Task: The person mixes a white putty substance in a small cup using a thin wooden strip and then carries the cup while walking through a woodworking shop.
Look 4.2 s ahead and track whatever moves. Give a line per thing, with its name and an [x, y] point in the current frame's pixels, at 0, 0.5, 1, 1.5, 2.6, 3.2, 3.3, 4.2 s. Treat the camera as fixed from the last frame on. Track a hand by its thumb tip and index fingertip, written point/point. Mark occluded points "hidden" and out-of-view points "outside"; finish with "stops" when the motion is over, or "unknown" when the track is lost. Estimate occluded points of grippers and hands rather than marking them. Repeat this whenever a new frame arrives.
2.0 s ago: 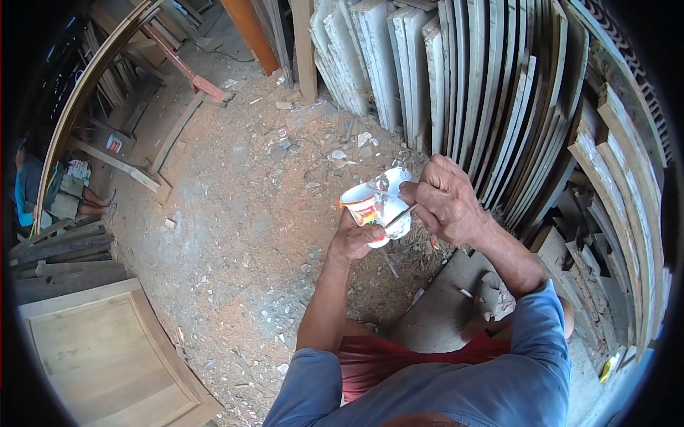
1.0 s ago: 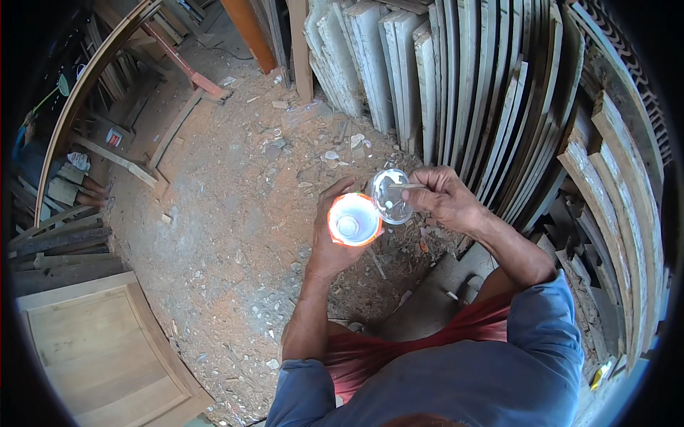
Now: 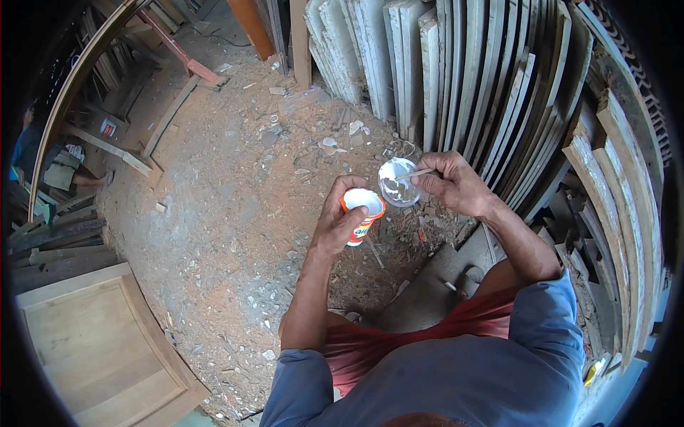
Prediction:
red and white printed plastic cup: [360, 216] [375, 220] [368, 223] [376, 213] [359, 225] [373, 219] [370, 217] [358, 229]
clear plastic cup with white putty: [400, 183] [388, 196] [378, 199] [378, 183] [350, 194] [367, 189] [364, 185] [348, 208]
short thin stick: [417, 173] [398, 193] [397, 185] [393, 175] [422, 180] hidden hidden hidden
left hand: [364, 201]/[365, 189] [378, 207]/[371, 201] [369, 206]/[367, 207] [376, 199]/[375, 201] [305, 189]/[341, 175] [326, 182]/[360, 170] [323, 180]/[356, 169] [300, 195]/[345, 176]
right hand: [412, 183]/[414, 188] [404, 200]/[403, 194] [401, 194]/[406, 184] [399, 184]/[402, 182] [448, 176]/[436, 171] [467, 209]/[466, 212] [461, 231]/[460, 230] [436, 180]/[435, 172]

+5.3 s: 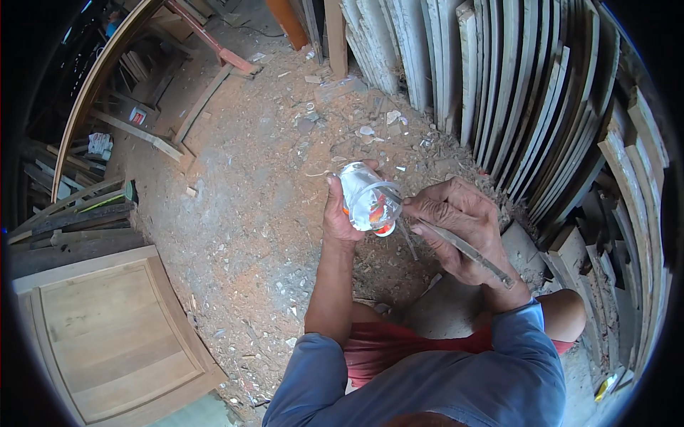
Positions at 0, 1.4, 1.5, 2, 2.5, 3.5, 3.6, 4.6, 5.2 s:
red and white printed plastic cup: [377, 221] [372, 211] [372, 210] [374, 206] [396, 224] [389, 213] [388, 215] hidden [295, 333]
clear plastic cup with white putty: [369, 199] [373, 178] [369, 173] [370, 167] [410, 203] [440, 252] stops
long flat wooden strip: [451, 239] [447, 187] [453, 186] [468, 199] [477, 185] [464, 213] [460, 216] [480, 179] [494, 161]
left hand: [322, 177]/[373, 164] [322, 174]/[362, 157] [316, 173]/[362, 157] [320, 169]/[360, 154] [390, 181]/[399, 183] [344, 202]/[345, 146] [342, 203]/[344, 147] [356, 194]/[337, 169] [314, 321]/[298, 324]
right hand: [417, 232]/[408, 207] [464, 183]/[453, 178] [477, 185]/[465, 178] [500, 204]/[482, 189] [508, 194]/[491, 177] [468, 226]/[458, 208] [463, 231]/[452, 211] [513, 194]/[496, 172] [527, 171]/[510, 155]

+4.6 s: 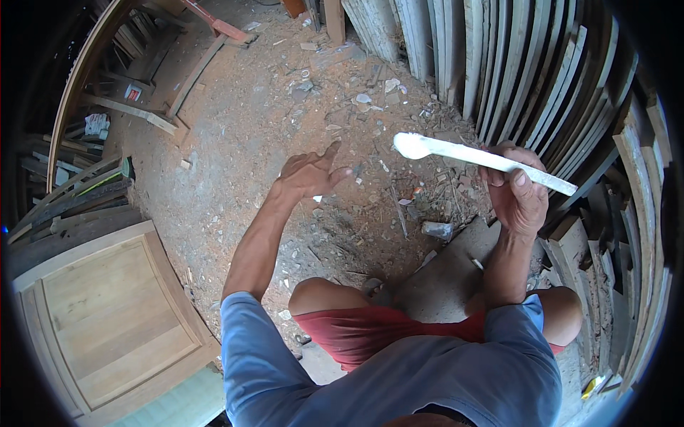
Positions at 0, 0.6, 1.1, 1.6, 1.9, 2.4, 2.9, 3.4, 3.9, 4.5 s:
red and white printed plastic cup: hidden [289, 304] [318, 275] [330, 179] [370, 191] [355, 177] [351, 170] [349, 158] [374, 159] [386, 163]
long flat wooden strip: [486, 159] [504, 139] [472, 151] [473, 152] [465, 183] [438, 215] [468, 188] [486, 143] [460, 165] [436, 184]
left hand: [351, 164]/[333, 137] [309, 292]/[293, 295] [291, 268]/[326, 256] [345, 200]/[325, 144] [382, 210]/[362, 154] [372, 199]/[351, 156] [368, 185]/[348, 144] [372, 172]/[350, 141] [384, 179]/[372, 144] [385, 180]/[382, 139]
right hand: [522, 180]/[504, 153] [539, 156]/[521, 135] [502, 158]/[486, 142] [513, 164]/[489, 143] [476, 193]/[463, 173] [439, 237]/[420, 214] [477, 208]/[467, 181] [473, 163]/[468, 163] [456, 228]/[460, 225] [445, 201]/[451, 195]

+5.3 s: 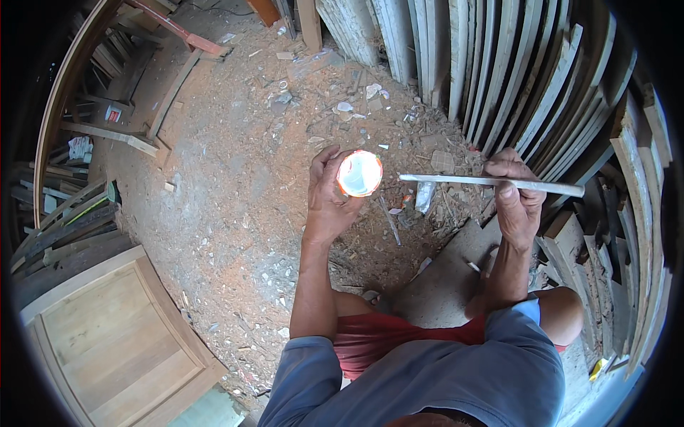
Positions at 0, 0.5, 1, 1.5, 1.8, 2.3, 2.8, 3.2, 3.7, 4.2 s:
red and white printed plastic cup: [359, 174] [375, 187] [378, 179] [361, 168] [355, 168] [367, 188] [354, 178] [345, 179] [356, 183] [357, 181]
long flat wooden strip: [492, 183] [435, 192] [449, 186] [458, 171] [477, 164] [479, 165] [471, 168] stops
left hand: [360, 191]/[350, 151] [370, 204]/[370, 165] [376, 195]/[367, 158] [364, 183]/[351, 148] [361, 179]/[343, 146] [379, 198]/[354, 161] [361, 196]/[335, 159] [352, 193]/[330, 162] [362, 192]/[341, 157] [361, 193]/[343, 156]
right hand: [501, 189]/[490, 165] [426, 202]/[421, 187] [449, 182]/[444, 182] [481, 160]/[477, 156] [505, 156]/[494, 153] [484, 157]/[479, 155] [474, 160]/[471, 154] stops

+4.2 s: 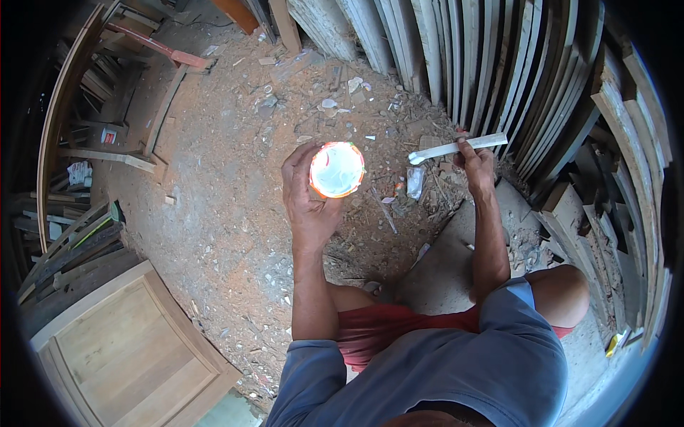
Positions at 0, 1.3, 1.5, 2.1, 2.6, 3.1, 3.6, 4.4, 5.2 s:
red and white printed plastic cup: [337, 171] [356, 161] [359, 158] [347, 161] [352, 160] [351, 157] [362, 150] [370, 157] [366, 155]
long flat wooden strip: [457, 147] [457, 152] [459, 151] [448, 160] [444, 166] [447, 165] [447, 168] [451, 164] [454, 157]
left hand: [343, 182]/[319, 147] [350, 180]/[339, 143] [353, 178]/[342, 140] [345, 180]/[333, 146] [352, 169]/[338, 138] [343, 155]/[339, 143] [376, 171]/[362, 141] [370, 171]/[361, 135] [362, 168]/[355, 136]
right hand: [459, 141]/[460, 135] [460, 145]/[460, 155] [459, 145]/[457, 144] [448, 155]/[446, 163] [434, 171]/[434, 171] [436, 171]/[436, 171] [437, 175]/[437, 174] [441, 168]/[440, 168] [450, 157]/[449, 157]

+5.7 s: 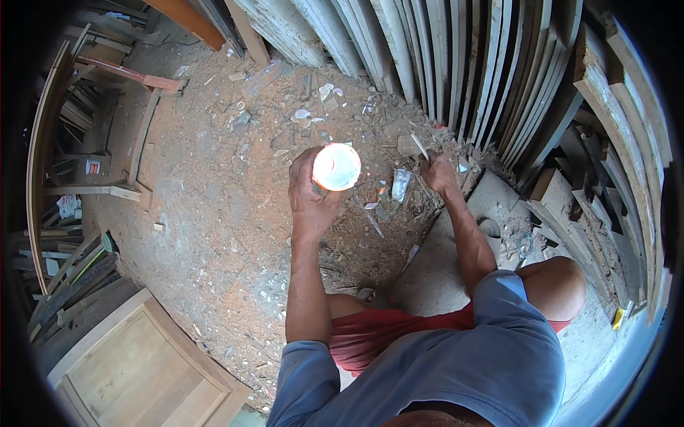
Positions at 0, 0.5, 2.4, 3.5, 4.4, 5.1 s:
red and white printed plastic cup: [336, 168] [307, 167] [303, 201] [264, 227] [339, 202] [421, 175]
clear plastic cup with white putty: [401, 185] [401, 185] [329, 168] [329, 145] [380, 130] [434, 108]
long flat wooden strip: [421, 149] [421, 159] [330, 145] [315, 114] [373, 108] [431, 93]
left hand: [340, 180]/[320, 150] [294, 175]/[296, 150] [304, 220]/[303, 166] [265, 248]/[243, 182] [292, 210]/[330, 160] [397, 143]/[425, 142]
right hand: [424, 163]/[425, 159] [419, 172]/[425, 169] [337, 185]/[329, 147] [326, 148]/[312, 124] [385, 156]/[380, 103] [439, 131]/[430, 83]

